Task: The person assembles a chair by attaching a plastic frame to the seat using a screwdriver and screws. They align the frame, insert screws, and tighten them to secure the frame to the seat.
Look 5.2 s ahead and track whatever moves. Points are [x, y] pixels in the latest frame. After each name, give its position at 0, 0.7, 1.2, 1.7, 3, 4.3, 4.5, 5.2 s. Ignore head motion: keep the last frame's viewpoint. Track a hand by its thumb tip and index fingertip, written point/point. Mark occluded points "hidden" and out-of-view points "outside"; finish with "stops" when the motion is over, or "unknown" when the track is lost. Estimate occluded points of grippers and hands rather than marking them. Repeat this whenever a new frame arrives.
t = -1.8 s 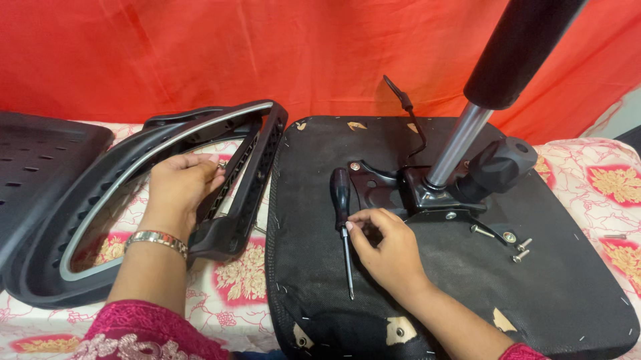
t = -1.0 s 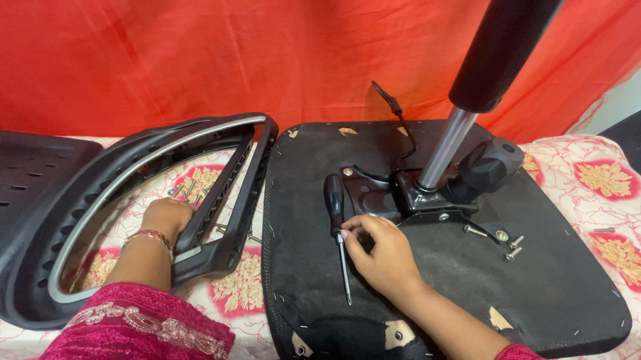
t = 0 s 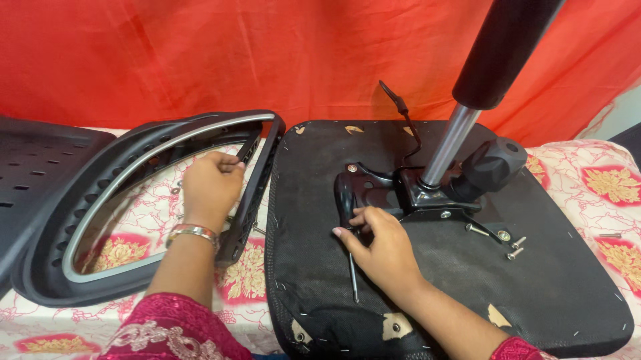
black-handled screwdriver: [348, 226] [382, 192] [394, 158] [400, 119] [376, 114] [378, 109] [375, 108] [375, 115]
left hand: [241, 167]/[236, 164] [359, 223]/[348, 190] [369, 223]/[360, 192] [373, 221]/[360, 178] [371, 220]/[360, 175] [374, 218]/[353, 185] [367, 197]/[353, 181] [371, 124]/[369, 107]
right hand: [337, 233]/[354, 222] [379, 199]/[374, 183] [385, 163]/[395, 140] [388, 113]/[411, 95] [367, 119]/[382, 100] [367, 108]/[380, 89] [364, 105]/[381, 88] [357, 102]/[391, 76]

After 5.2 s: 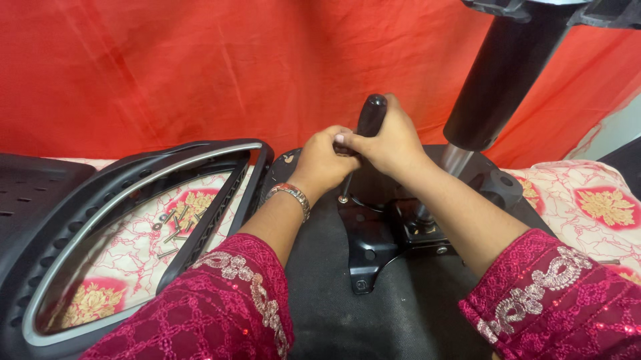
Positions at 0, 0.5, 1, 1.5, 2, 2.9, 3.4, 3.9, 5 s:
left hand: [355, 159]/[353, 142] [360, 161]/[355, 148] [349, 163]/[348, 150] [351, 165]/[342, 153] [359, 163]/[352, 151] [360, 159]/[356, 145] [358, 162]/[350, 147] [362, 159]/[355, 144] [356, 158]/[346, 148]
right hand: [339, 139]/[373, 113] [340, 138]/[357, 106] [338, 141]/[356, 111] [340, 140]/[357, 117] [340, 138]/[356, 109] stops

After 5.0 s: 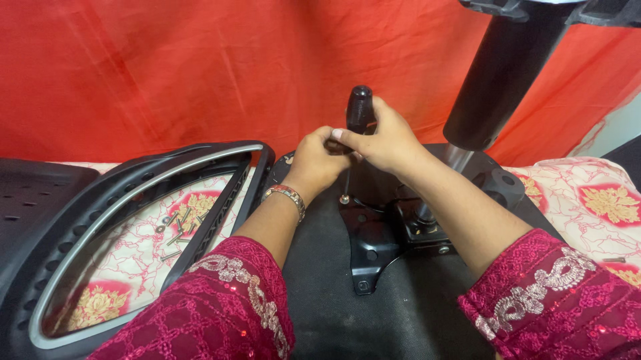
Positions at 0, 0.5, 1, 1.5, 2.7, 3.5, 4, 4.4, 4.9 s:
black-handled screwdriver: [354, 142] [353, 139] [349, 143] [348, 140] [349, 139] [318, 149] [302, 203] [307, 205] [311, 208]
left hand: [358, 156]/[348, 145] [361, 153]/[354, 144] [353, 158]/[344, 148] [355, 152]/[353, 142] [354, 152]/[352, 143] [334, 150]/[327, 152] [303, 189]/[307, 201] [310, 192]/[313, 208] [320, 197]/[319, 209]
right hand: [342, 134]/[360, 106] [342, 130]/[357, 106] [337, 140]/[350, 118] [338, 133]/[350, 111] [336, 137]/[352, 115] [345, 203]/[354, 194] [341, 207]/[350, 197] [343, 205]/[351, 199] [342, 204]/[350, 192]

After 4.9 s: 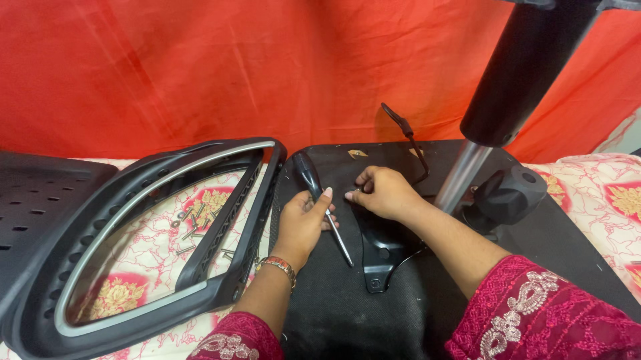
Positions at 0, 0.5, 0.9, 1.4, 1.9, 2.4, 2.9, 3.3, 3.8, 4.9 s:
black-handled screwdriver: [322, 203] [322, 203] [323, 205] [323, 205] [332, 214] [341, 218] stops
silver screw: [358, 190] [357, 194] [358, 192] [359, 191] [356, 195] [342, 213] [339, 215] [338, 217] [335, 219] [318, 203]
left hand: [330, 192]/[329, 204] [332, 193]/[332, 203] [333, 194]/[333, 202] [333, 195]/[332, 203] [345, 210]/[324, 208] [340, 215]/[333, 207] [342, 223]/[340, 213] [340, 224]/[341, 219] [332, 220]/[331, 209] [316, 211]/[317, 205]
right hand: [353, 199]/[361, 187] [356, 199]/[356, 190] [355, 201]/[354, 189] [357, 197]/[356, 191] [352, 201]/[354, 194] [345, 217]/[344, 211] [346, 215]/[342, 214] [345, 220]/[344, 217] [345, 219]/[339, 215] [346, 214]/[340, 216]

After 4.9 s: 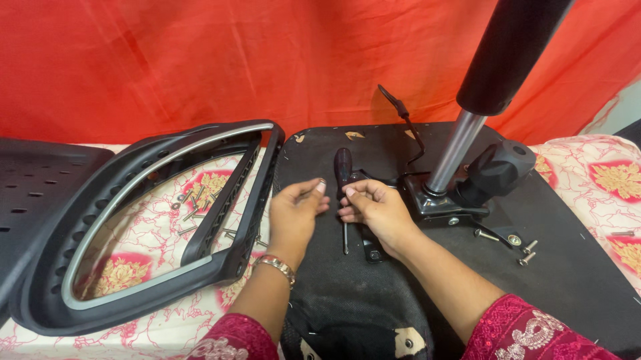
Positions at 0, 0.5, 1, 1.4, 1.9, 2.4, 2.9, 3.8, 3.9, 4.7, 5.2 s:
black-handled screwdriver: [344, 195] [344, 195] [344, 195] [344, 195] [344, 197] [346, 192] [397, 202] [616, 162] [606, 146] [532, 118] [511, 117]
silver screw: [322, 181] [215, 176] hidden hidden hidden hidden hidden hidden hidden hidden hidden
left hand: [320, 188]/[321, 182] [217, 180]/[215, 179] [210, 208]/[207, 206] [205, 200]/[206, 200] [242, 169]/[237, 170] [344, 188]/[342, 190] [362, 190]/[361, 198] [479, 200]/[462, 170] [516, 192]/[478, 143] [508, 106]/[503, 101] [539, 93]/[536, 58]
right hand: [350, 190]/[343, 192] [351, 193]/[345, 195] [350, 193]/[346, 196] [349, 195]/[345, 196] [340, 210]/[354, 191] [346, 209]/[345, 188] [392, 186]/[386, 190] [635, 136]/outside [629, 118]/[633, 122] [526, 105]/[535, 103] [491, 129]/[501, 99]

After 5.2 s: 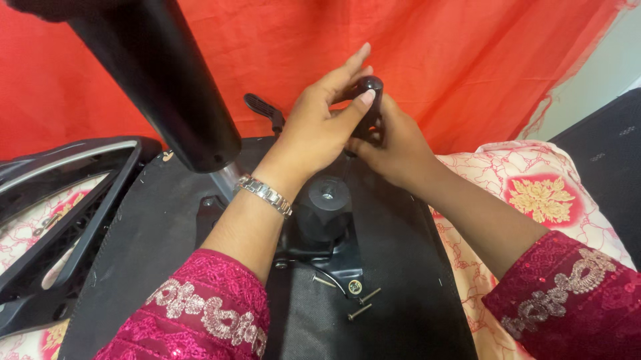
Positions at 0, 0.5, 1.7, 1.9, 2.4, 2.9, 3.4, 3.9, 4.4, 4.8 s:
black-handled screwdriver: [359, 128] [345, 132] [335, 129] [327, 132] [337, 125] stops
left hand: [370, 99]/[366, 51] [363, 105]/[339, 77] [353, 98]/[336, 70] [350, 104]/[326, 75] [350, 100]/[331, 84] [353, 103]/[321, 77] [351, 92]/[336, 72] [341, 95]/[320, 72] [348, 90]/[326, 83] [352, 89]/[328, 79]
right hand: [347, 142]/[358, 102] [338, 151]/[341, 118] [320, 153]/[322, 125] [321, 151]/[315, 122] [327, 145]/[328, 116] [332, 143]/[331, 116] [326, 144]/[318, 110] [320, 150]/[318, 122] [321, 154]/[324, 123] [324, 149]/[319, 121]

